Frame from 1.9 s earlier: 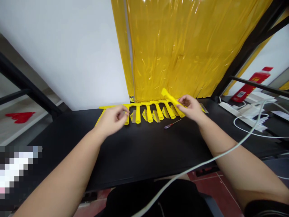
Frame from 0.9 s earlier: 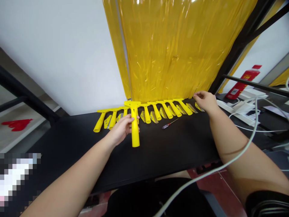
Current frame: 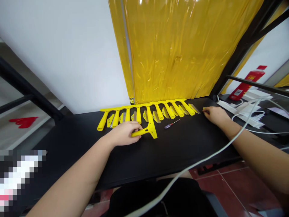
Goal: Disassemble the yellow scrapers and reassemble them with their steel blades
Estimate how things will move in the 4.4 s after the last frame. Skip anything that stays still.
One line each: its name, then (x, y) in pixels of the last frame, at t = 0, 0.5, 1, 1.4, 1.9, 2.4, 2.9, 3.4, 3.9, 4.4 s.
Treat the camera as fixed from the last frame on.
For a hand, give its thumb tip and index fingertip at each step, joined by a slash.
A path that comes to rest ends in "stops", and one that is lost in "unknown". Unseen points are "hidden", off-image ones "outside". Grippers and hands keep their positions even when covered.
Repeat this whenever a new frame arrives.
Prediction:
steel blade: (205, 110) (185, 129) (157, 131) (160, 132) (160, 132) (161, 133) (157, 132) (157, 132) (157, 129) (157, 121)
yellow clamp plate: (206, 112) (183, 130) (156, 133) (159, 134) stops
left hand: (139, 137)/(141, 134) (140, 139)/(141, 137) (135, 139)/(137, 137) (135, 140)/(137, 138) (135, 140)/(137, 137) (135, 140)/(136, 138) (136, 140)/(136, 138) (136, 140)/(137, 138) (135, 139)/(135, 136) (136, 135)/(139, 131)
right hand: (205, 113)/(203, 113) (193, 135)/(188, 135) (162, 138)/(158, 140) (171, 105)/(173, 104) (176, 80)/(179, 85) (158, 132)/(159, 131) (161, 138)/(157, 133) (163, 138)/(158, 132) (167, 132)/(159, 130) (159, 125)/(156, 120)

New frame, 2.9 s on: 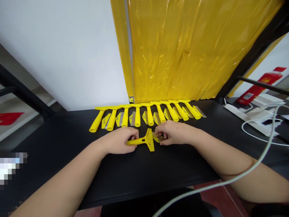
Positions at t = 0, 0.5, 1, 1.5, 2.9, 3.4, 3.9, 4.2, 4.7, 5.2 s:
yellow scraper handle: (138, 141) (138, 141) (137, 140) (137, 134) (139, 135) (140, 136) (142, 137) (138, 136) stops
steel blade: (158, 137) (158, 137) (158, 133) (159, 124) (158, 132) (155, 133) (155, 135) (151, 132) stops
yellow clamp plate: (157, 139) (157, 139) (157, 139) (157, 139) (157, 139) (157, 139) (157, 139) (160, 139) (161, 141) (161, 131)
left hand: (133, 145)/(134, 144) (133, 145)/(134, 143) (132, 144)/(133, 142) (133, 139)/(137, 135) (136, 139)/(144, 134) (141, 140)/(150, 133) (143, 141)/(155, 136) (139, 138)/(150, 133) stops
right hand: (162, 144)/(158, 138) (164, 145)/(159, 138) (169, 138)/(160, 134) (161, 130)/(158, 123) (155, 130)/(158, 120) (152, 131)/(155, 121) (152, 130)/(155, 121) (161, 143)/(161, 133) (170, 145)/(164, 139) (170, 133)/(166, 130)

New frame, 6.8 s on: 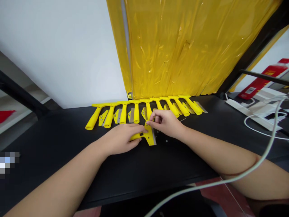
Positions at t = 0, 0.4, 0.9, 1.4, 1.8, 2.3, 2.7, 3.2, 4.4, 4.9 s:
yellow scraper handle: (136, 136) (136, 135) (137, 135) (137, 136) (137, 137) (143, 140) (145, 140) (132, 130) (136, 131) (137, 131)
steel blade: (154, 135) (154, 133) (154, 132) (153, 131) (153, 133) (156, 139) (158, 138) (148, 124) (151, 122) (152, 122)
yellow clamp plate: (149, 133) (149, 132) (149, 131) (149, 131) (149, 133) (152, 137) (153, 137) (144, 124) (147, 125) (148, 125)
small silver screw: (167, 141) (167, 141) (167, 141) (166, 141) (164, 140) (152, 129) hidden hidden (145, 118) (146, 118)
left hand: (139, 139)/(146, 135) (139, 137)/(144, 135) (139, 136)/(151, 133) (139, 136)/(150, 132) (139, 138)/(150, 134) (141, 141)/(152, 138) (142, 141)/(154, 139) (135, 131)/(144, 127) (138, 133)/(146, 127) (140, 132)/(147, 127)
right hand: (148, 123)/(152, 123) (150, 126)/(154, 117) (150, 126)/(154, 116) (170, 143)/(166, 141) (166, 141)/(166, 142) (152, 131)/(154, 129) (151, 130)/(153, 123) (156, 130)/(157, 131) (148, 133)/(156, 128) (146, 131)/(151, 123)

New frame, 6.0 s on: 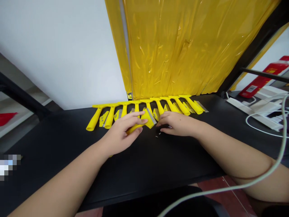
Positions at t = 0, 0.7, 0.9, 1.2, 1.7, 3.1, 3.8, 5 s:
yellow scraper handle: (135, 127) (123, 133) (123, 133) (122, 133) (126, 137) (124, 134) (123, 133) (123, 132)
steel blade: (151, 116) (138, 104) (140, 106) (141, 108) (146, 111) (142, 109) (139, 108) (138, 107)
yellow clamp plate: (148, 119) (136, 109) (137, 110) (139, 112) (143, 116) (140, 113) (136, 112) (136, 111)
small screwdriver: hidden hidden hidden hidden hidden (166, 123) (161, 109) (161, 109)
small silver screw: (159, 133) (156, 133) (154, 133) (155, 132) (151, 123) (146, 117) (143, 116) (143, 115)
left hand: (141, 129)/(147, 124) (134, 116)/(129, 111) (134, 117)/(130, 112) (134, 117)/(130, 112) (140, 122)/(135, 117) (137, 119)/(131, 114) (134, 118)/(129, 112) (133, 117)/(130, 112)
right hand: (162, 129)/(157, 129) (161, 133)/(155, 134) (157, 133)/(153, 135) (158, 133)/(157, 134) (152, 124)/(152, 124) (169, 127)/(170, 126) (167, 111)/(170, 104) (165, 114)/(167, 109)

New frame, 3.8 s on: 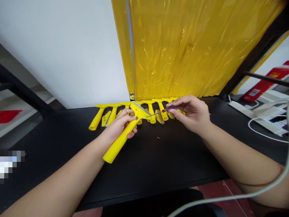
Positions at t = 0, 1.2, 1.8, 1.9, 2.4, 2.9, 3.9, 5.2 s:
steel blade: (141, 108) (141, 108) (141, 108) (141, 108) (141, 108) (140, 107) (139, 107) (137, 103)
small screwdriver: (164, 110) (164, 111) (165, 109) (165, 109) (164, 111) (164, 115) (164, 113) (159, 113)
right hand: (170, 113)/(173, 106) (168, 115)/(170, 111) (171, 111)/(176, 106) (170, 111)/(175, 107) (168, 114)/(171, 110) (165, 116)/(167, 117) (166, 117)/(168, 117) (160, 116)/(163, 115)

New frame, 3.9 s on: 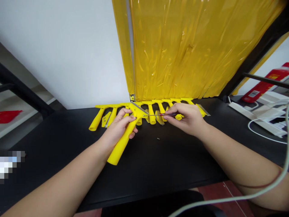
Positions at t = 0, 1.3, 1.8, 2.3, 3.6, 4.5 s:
steel blade: (140, 108) (137, 104) stops
right hand: (165, 118)/(167, 118) (160, 117)/(163, 116) (159, 118)/(160, 116) (160, 117)/(163, 116) stops

